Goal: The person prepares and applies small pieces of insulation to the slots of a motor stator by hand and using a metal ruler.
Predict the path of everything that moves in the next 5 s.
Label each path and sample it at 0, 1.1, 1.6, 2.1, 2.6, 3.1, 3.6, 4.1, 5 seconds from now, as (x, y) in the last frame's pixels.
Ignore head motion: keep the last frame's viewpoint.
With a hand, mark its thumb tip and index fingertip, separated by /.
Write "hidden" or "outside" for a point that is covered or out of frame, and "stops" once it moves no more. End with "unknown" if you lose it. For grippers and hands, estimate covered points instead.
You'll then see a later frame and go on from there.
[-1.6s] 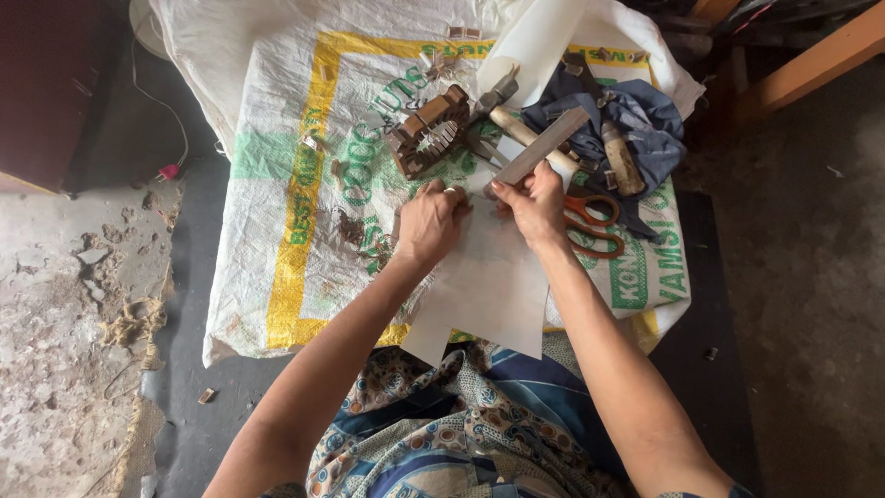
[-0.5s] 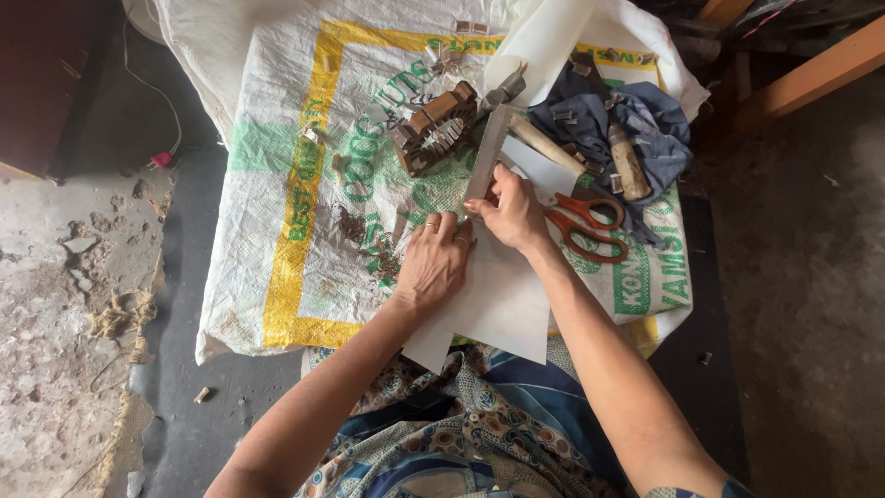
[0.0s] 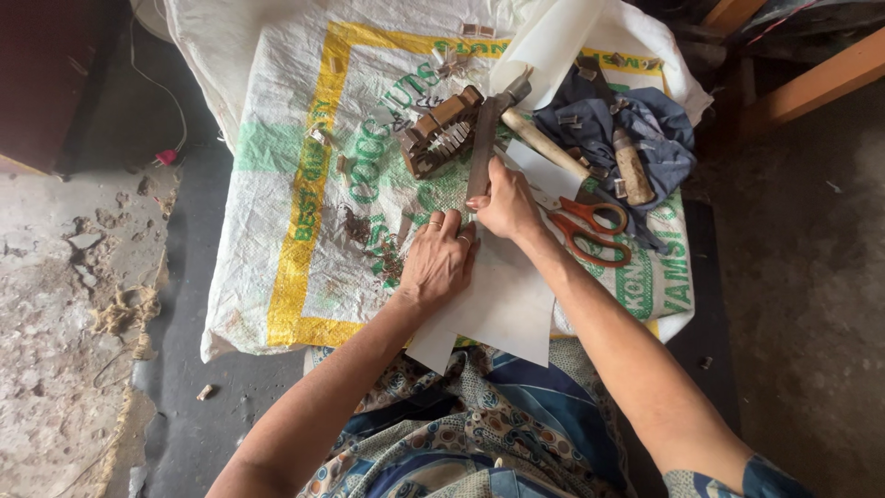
metal ruler: (483, 152) (480, 155) (492, 150) (489, 147) (518, 151) stops
small white insulation piece: (467, 220) (466, 219) (468, 220) (467, 228) (467, 228) (471, 228) (473, 220) (474, 196) (470, 206)
left hand: (474, 245)/(465, 231) (475, 244)/(464, 236) (475, 243)/(464, 234) (451, 143)/(442, 112) (446, 139)/(434, 110) (460, 151)/(444, 110) (457, 138)/(430, 88) (466, 193)/(466, 203) (460, 197)/(456, 210)
right hand: (476, 194)/(483, 172) (474, 198)/(484, 178) (475, 191)/(489, 170) (474, 187)/(489, 170) (517, 169)/(540, 145) (463, 225)/(483, 216) (477, 209)/(482, 211) (480, 201)/(485, 181) (480, 213)/(479, 212)

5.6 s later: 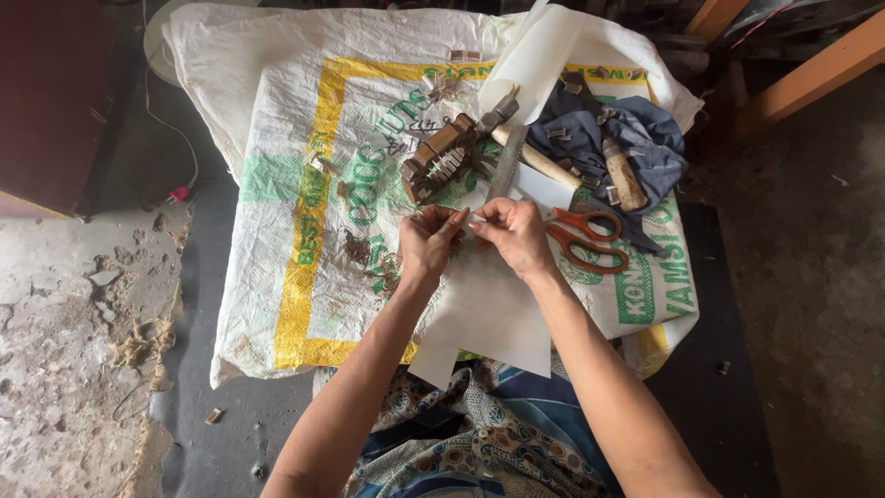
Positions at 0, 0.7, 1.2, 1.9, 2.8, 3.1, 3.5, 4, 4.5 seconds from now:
small white insulation piece: (470, 219) (476, 229) (472, 234) (471, 237) (467, 239) (463, 238) (466, 236) stops
left hand: (464, 214)/(463, 219) (469, 232)/(467, 230) (471, 237)/(465, 237) (470, 239)/(457, 242) (470, 243)/(453, 246) (467, 247)/(456, 246) (467, 248)/(457, 243) (463, 231)/(464, 238) (474, 243)/(465, 246)
right hand: (472, 226)/(473, 218) (477, 230)/(476, 228) (474, 234)/(473, 234) (470, 238)/(467, 237) (468, 243)/(465, 242) (462, 237)/(474, 245) (473, 230)/(476, 236) (473, 222)/(483, 237) (473, 225)/(483, 237)

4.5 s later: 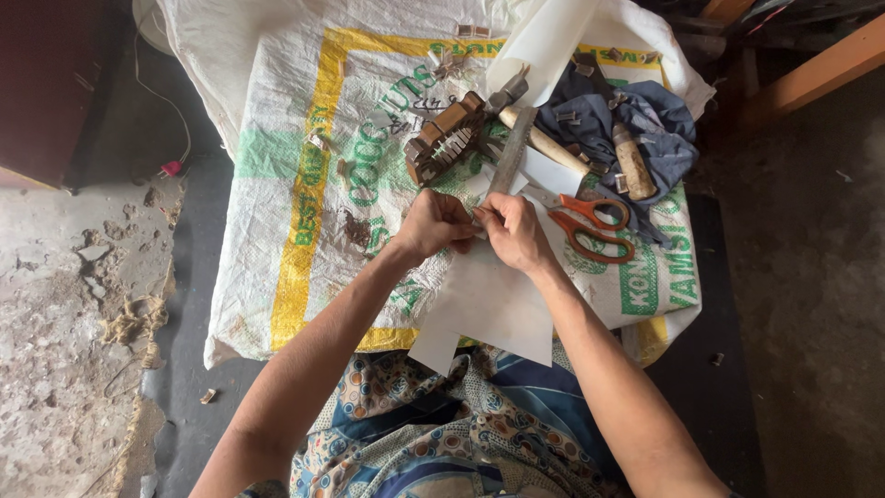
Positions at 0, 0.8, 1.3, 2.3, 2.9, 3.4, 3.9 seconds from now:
metal ruler: (510, 155) (510, 155) (512, 149) (536, 171) (502, 166) (502, 164) (488, 156)
small white insulation piece: (476, 220) (476, 208) (472, 199) (483, 221) stops
left hand: (477, 228)/(467, 231) (468, 210)/(468, 214) (462, 208)/(470, 208) (484, 247)/(483, 224) (480, 250)/(479, 233) (480, 256)/(475, 244) (478, 253)/(474, 247)
right hand: (477, 210)/(486, 222) (481, 204)/(480, 204) (486, 177)/(522, 173) (502, 196)/(510, 187) (487, 210)/(495, 189) (486, 205)/(500, 190) (485, 196)/(489, 187)

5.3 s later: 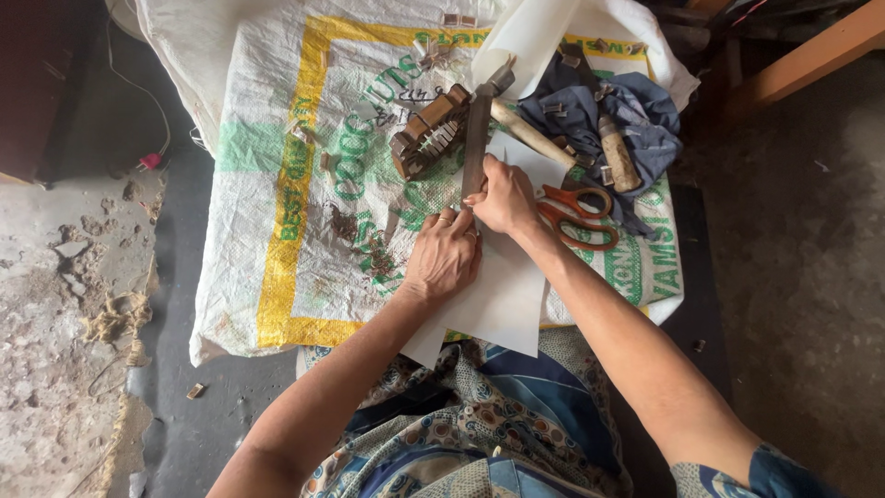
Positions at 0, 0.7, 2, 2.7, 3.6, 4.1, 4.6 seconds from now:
metal ruler: (476, 149) (504, 152) (498, 235) (500, 240) (499, 244) (501, 253) (531, 158)
left hand: (476, 245)/(465, 237) (459, 228)/(461, 204) (442, 226)/(450, 178) (444, 227)/(466, 197) (477, 252)/(449, 175) (480, 261)/(449, 183) (472, 258)/(466, 179)
right hand: (471, 192)/(482, 180) (478, 195)/(484, 183) (490, 214)/(480, 212) (484, 230)/(484, 228) (487, 221)/(476, 220) (479, 237)/(483, 230) (504, 198)/(509, 186)

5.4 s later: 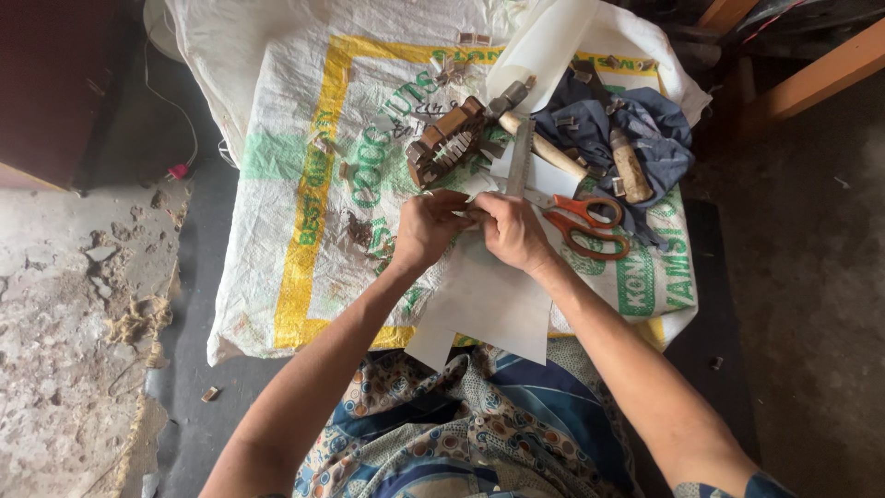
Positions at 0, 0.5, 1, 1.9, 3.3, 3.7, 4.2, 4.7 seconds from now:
small white insulation piece: (470, 209) (471, 212) (476, 214) (472, 221) (460, 204) (444, 187) (448, 177) hidden
left hand: (466, 220)/(463, 193) (461, 221)/(456, 208) (470, 212)/(469, 214) (463, 220)/(460, 219) (460, 205)/(459, 199) (490, 147)/(444, 114) (474, 127)/(442, 137) (471, 131)/(454, 128)
right hand: (489, 217)/(481, 213) (478, 220)/(475, 203) (481, 214)/(482, 204) (481, 231)/(478, 220) (463, 212)/(467, 206) (443, 188)/(449, 191) (452, 179)/(452, 183) (448, 179)/(453, 179)

